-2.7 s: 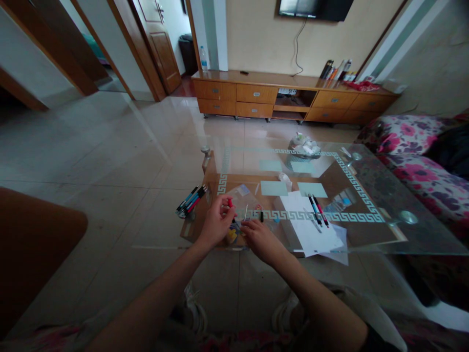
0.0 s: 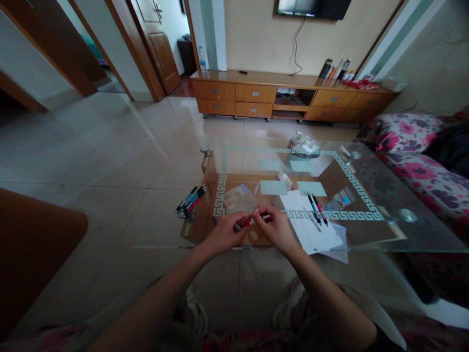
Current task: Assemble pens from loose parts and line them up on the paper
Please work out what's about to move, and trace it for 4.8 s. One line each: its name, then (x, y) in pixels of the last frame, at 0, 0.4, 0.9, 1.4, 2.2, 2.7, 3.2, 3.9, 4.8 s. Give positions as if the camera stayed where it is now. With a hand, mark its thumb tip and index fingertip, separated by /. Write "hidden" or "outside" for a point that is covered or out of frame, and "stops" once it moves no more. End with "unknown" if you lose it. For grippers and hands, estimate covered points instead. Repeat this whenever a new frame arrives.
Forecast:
thin white pen refill: (254, 213) (253, 212) (245, 206) (245, 206) (246, 205) (246, 206) (246, 206) (248, 207) (251, 213)
right hand: (255, 214)/(255, 215) (255, 214)/(252, 215) (266, 211)/(263, 207) (263, 218)/(261, 205) (260, 218)/(258, 209) (261, 219)/(257, 214) (260, 219)/(256, 215) (257, 210)/(257, 209) (259, 206)/(259, 200)

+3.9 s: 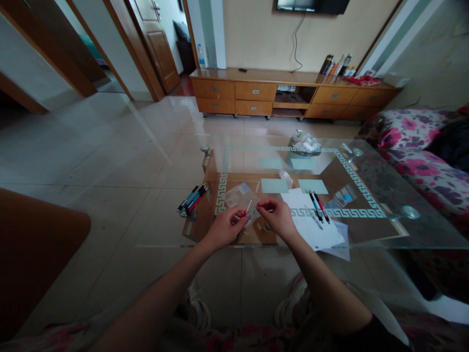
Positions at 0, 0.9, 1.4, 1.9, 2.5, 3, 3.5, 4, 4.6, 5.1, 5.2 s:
black pen grip tip: (262, 214) (262, 214) (263, 213) (263, 211) (265, 202) (264, 199) (256, 206) (251, 209) (251, 214) stops
right hand: (259, 208)/(259, 207) (260, 204)/(261, 198) (256, 210)/(256, 202) (265, 216)/(263, 205) (266, 202)/(268, 194) (268, 197)/(272, 193) (261, 202)/(263, 200) (259, 208)/(259, 204) (257, 212)/(259, 219) (256, 212)/(260, 224) (256, 213)/(260, 225)

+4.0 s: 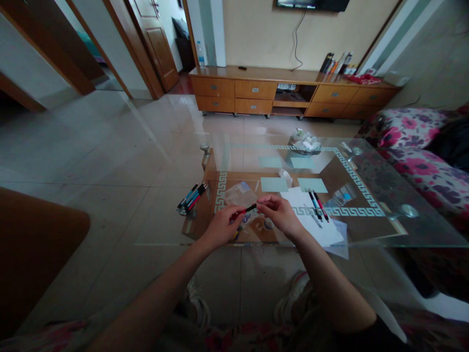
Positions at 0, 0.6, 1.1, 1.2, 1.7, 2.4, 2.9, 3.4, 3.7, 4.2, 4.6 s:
red pen barrel: (239, 213) (239, 215) (237, 214) (236, 214) (240, 214) (238, 218) (242, 205) (237, 206) (249, 203) (271, 210) (322, 199)
black pen grip tip: (251, 207) (250, 213) (249, 212) (249, 213) (249, 213) (249, 217) (253, 207) (249, 212) (259, 200) (269, 196) (319, 188)
left hand: (244, 215)/(248, 211) (244, 217)/(247, 214) (244, 216)/(245, 213) (244, 217)/(245, 214) (246, 217)/(245, 215) (245, 220)/(246, 219) (232, 200)/(223, 189) (228, 198)/(222, 197) (237, 204)/(230, 196) (255, 231)/(257, 222) (247, 231)/(251, 230)
right hand: (258, 206)/(259, 202) (256, 211)/(258, 217) (255, 211)/(260, 222) (255, 211)/(259, 223) (254, 215)/(259, 223) (254, 217)/(260, 227) (258, 207)/(257, 219) (251, 217)/(253, 225) (261, 203)/(259, 206) (261, 210)/(257, 209) (321, 203)/(321, 198)

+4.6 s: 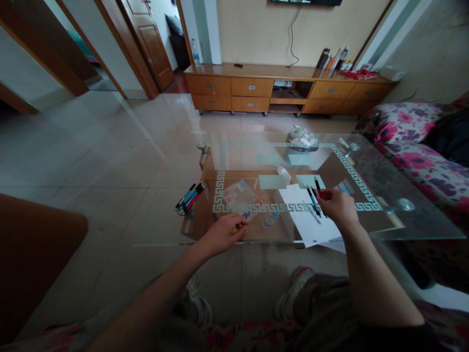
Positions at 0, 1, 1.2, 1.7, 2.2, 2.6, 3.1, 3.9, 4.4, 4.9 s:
red pen barrel: (320, 194) (312, 193) (312, 192) (312, 196) (312, 200) stops
light blue pen barrel: (185, 197) (185, 197) (185, 197) (185, 197) (188, 193) (187, 194) (184, 190) (246, 208) (248, 205) (246, 209)
black pen grip tip: hidden hidden hidden hidden hidden hidden (188, 178) (260, 206) (260, 206) (258, 210)
left hand: (246, 229)/(251, 228) (245, 231)/(248, 233) (245, 231)/(247, 233) (221, 208)/(220, 208) (181, 204)/(180, 196) (183, 207)/(183, 206) (184, 203)/(185, 199) (238, 214)/(239, 206) (234, 206)/(232, 205) (231, 206)/(232, 214)
right hand: (320, 199)/(320, 193) (311, 203)/(313, 203) (312, 202)/(314, 202) (305, 199)/(300, 195) (299, 198)/(293, 196) (295, 200)/(292, 198) (289, 201)/(287, 199) (264, 208)/(261, 205) (265, 204)/(262, 209) (263, 205)/(261, 214)

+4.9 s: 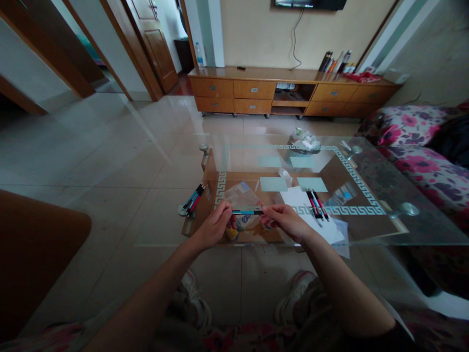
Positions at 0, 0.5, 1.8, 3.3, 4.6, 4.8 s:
light blue pen barrel: (246, 212) (245, 218) (246, 216) (242, 220) (235, 223) (233, 224)
black pen grip tip: (259, 212) (261, 214) (257, 215) (251, 218) (264, 203) (272, 212)
left hand: (231, 209)/(233, 216) (243, 223)/(241, 215) (239, 216)/(240, 217) (241, 224)/(246, 219) stops
right hand: (263, 208)/(261, 217) (263, 205)/(269, 224) (260, 215)/(258, 223) (255, 219)/(255, 223) (272, 201)/(270, 199) (272, 205)/(271, 204)

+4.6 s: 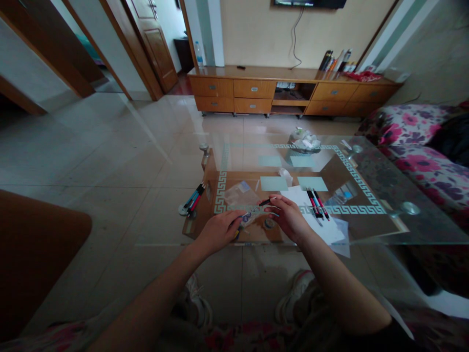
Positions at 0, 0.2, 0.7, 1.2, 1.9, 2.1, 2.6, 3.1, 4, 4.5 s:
light blue pen barrel: (235, 222) (234, 223) (237, 221) (238, 220) (240, 223) (240, 223) (227, 219) (228, 220) (227, 208) (227, 209)
black pen grip tip: (265, 202) (273, 211) hidden hidden hidden hidden hidden hidden hidden (276, 208)
thin white pen refill: (250, 211) (248, 212) (251, 213) (250, 205) (256, 208) (268, 200) (263, 212) (260, 213) stops
left hand: (241, 221)/(247, 216) (243, 220)/(249, 216) (247, 221)/(253, 214) (246, 216)/(250, 209) (251, 223)/(255, 210) (246, 217)/(249, 215) (231, 214)/(233, 213) (233, 209)/(232, 204) stops
right hand: (272, 200)/(271, 198) (272, 204)/(271, 203) (259, 208)/(259, 210) (256, 214)/(259, 210) (253, 213)/(254, 218) (262, 204)/(263, 210) (264, 214)/(265, 219) (264, 213)/(264, 216) (265, 206)/(267, 209) (275, 212)/(272, 207)

